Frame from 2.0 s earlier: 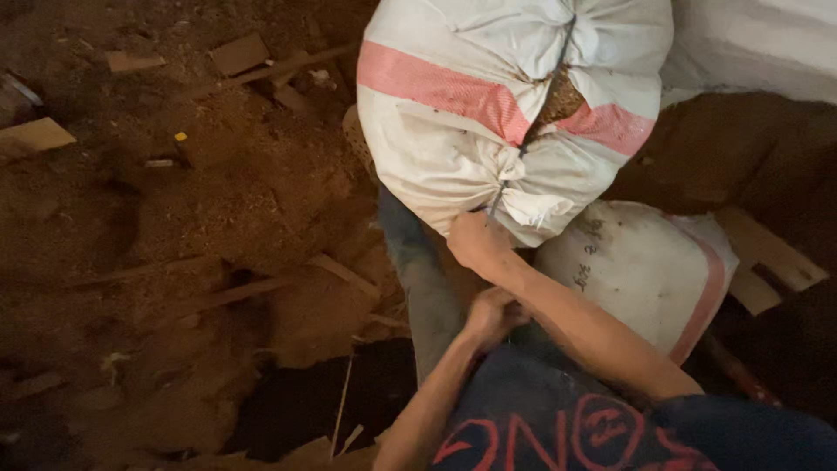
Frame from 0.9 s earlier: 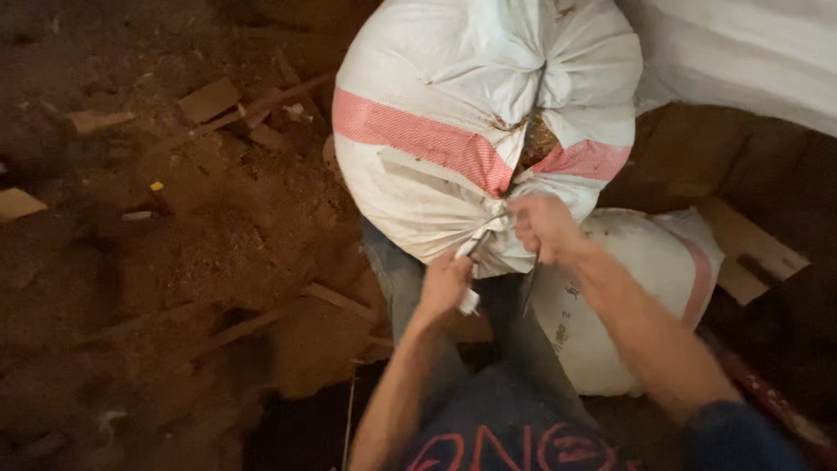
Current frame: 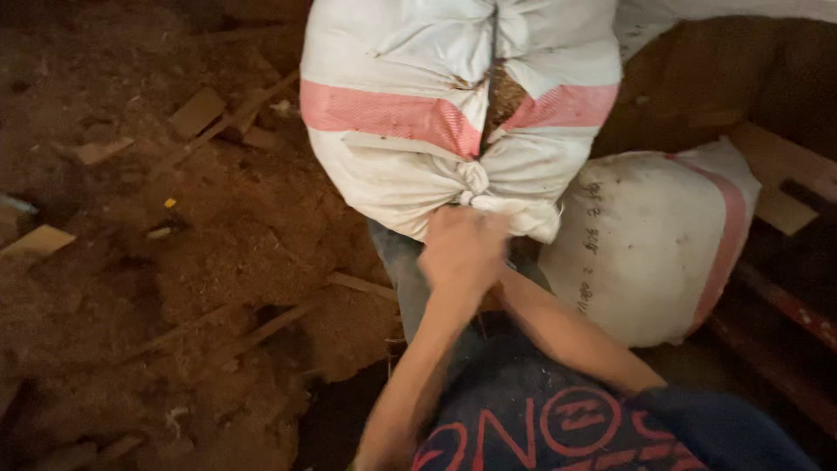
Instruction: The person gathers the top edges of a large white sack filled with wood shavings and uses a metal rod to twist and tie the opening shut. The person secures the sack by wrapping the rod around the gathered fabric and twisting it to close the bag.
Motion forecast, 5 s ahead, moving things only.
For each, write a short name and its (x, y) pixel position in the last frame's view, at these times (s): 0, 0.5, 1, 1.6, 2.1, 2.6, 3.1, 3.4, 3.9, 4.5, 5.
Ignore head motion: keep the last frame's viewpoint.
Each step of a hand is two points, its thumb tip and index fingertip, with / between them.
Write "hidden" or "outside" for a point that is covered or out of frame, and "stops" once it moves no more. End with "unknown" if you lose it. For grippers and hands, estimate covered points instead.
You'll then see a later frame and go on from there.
thin dark gray tie: (481, 191) (473, 193) (480, 251) (488, 185) (476, 177) (472, 180) (472, 174) (473, 178) (474, 177) (479, 175) (480, 182)
left hand: (494, 226)/(480, 233) (489, 218)/(521, 208) (477, 209)/(483, 213) (475, 199)/(465, 191) (461, 193)/(457, 189) (456, 189)/(456, 185) (467, 193)/(459, 189) (471, 194)/(463, 190) (453, 187)/(448, 183) (461, 185)/(455, 183) (460, 188)/(456, 186)
right hand: (440, 225)/(446, 223) (439, 218)/(444, 218) (462, 200)/(470, 208) (528, 165)/(516, 171) (488, 156)/(492, 152) (492, 177)/(479, 165) (477, 172)/(487, 173) (478, 178)/(486, 169) (482, 176)/(484, 172) (484, 181)/(488, 183) (488, 192)/(487, 192)

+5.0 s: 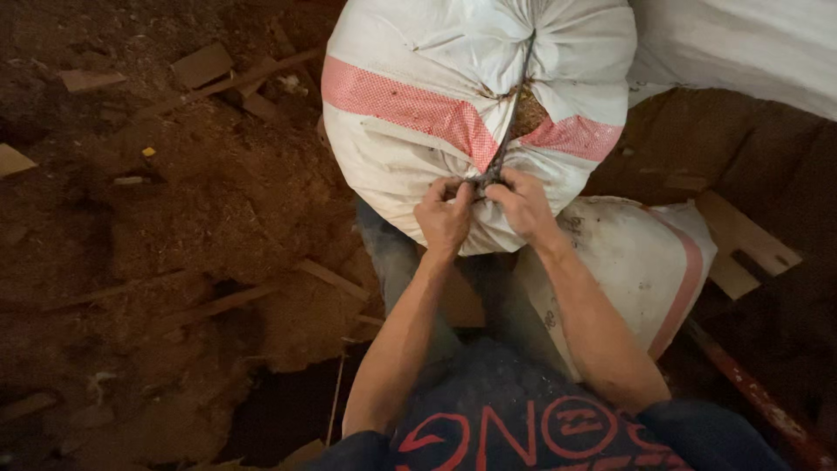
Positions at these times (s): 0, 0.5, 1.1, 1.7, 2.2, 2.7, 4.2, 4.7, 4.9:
white sack of wood shavings with red stripe: (480, 102) (480, 102) (488, 113) (492, 106) (478, 104) (470, 107) (479, 122) stops
thin dark gray tie: (485, 179) (487, 181) (489, 192) (477, 227) (497, 213) (480, 181) (485, 197) (473, 209) (474, 214)
left hand: (465, 182)/(461, 180) (468, 185)/(463, 184) (469, 196)/(464, 193) (489, 200)/(477, 197) (471, 184)/(472, 177) (482, 188)/(473, 178) (474, 213)/(469, 195) (463, 224)/(463, 209) (462, 223)/(463, 208)
right hand: (492, 190)/(489, 191) (492, 188)/(495, 188) (517, 193)/(513, 211) (488, 242)/(479, 248) (517, 211)/(527, 206) (493, 179)/(490, 175) (518, 188)/(508, 196) (498, 183)/(487, 195) (493, 211)/(492, 218)

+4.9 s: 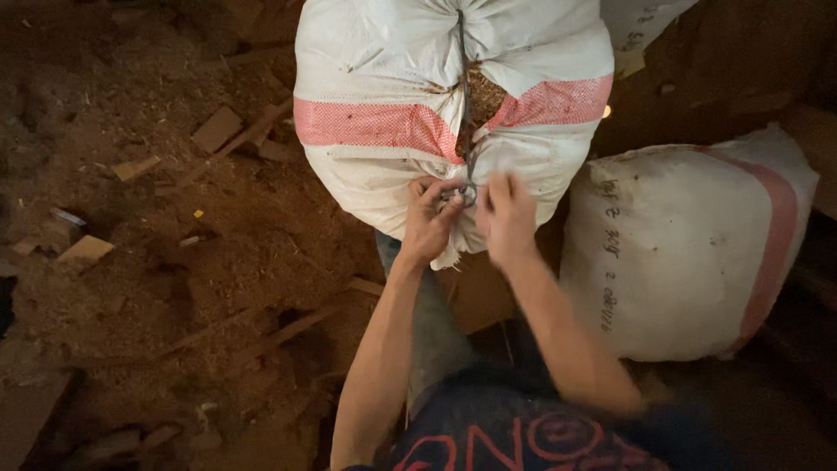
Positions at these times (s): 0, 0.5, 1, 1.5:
white sack of wood shavings with red stripe: (452, 102) (454, 105) (440, 120) (410, 70)
thin dark gray tie: (468, 192) (461, 220) (443, 214) (406, 154)
left hand: (463, 203)/(461, 187) (459, 200)/(458, 189) (420, 141)/(402, 143) outside
right hand: (478, 187)/(484, 193) (468, 245)/(462, 252) (433, 229)/(424, 242) (401, 179)/(395, 181)

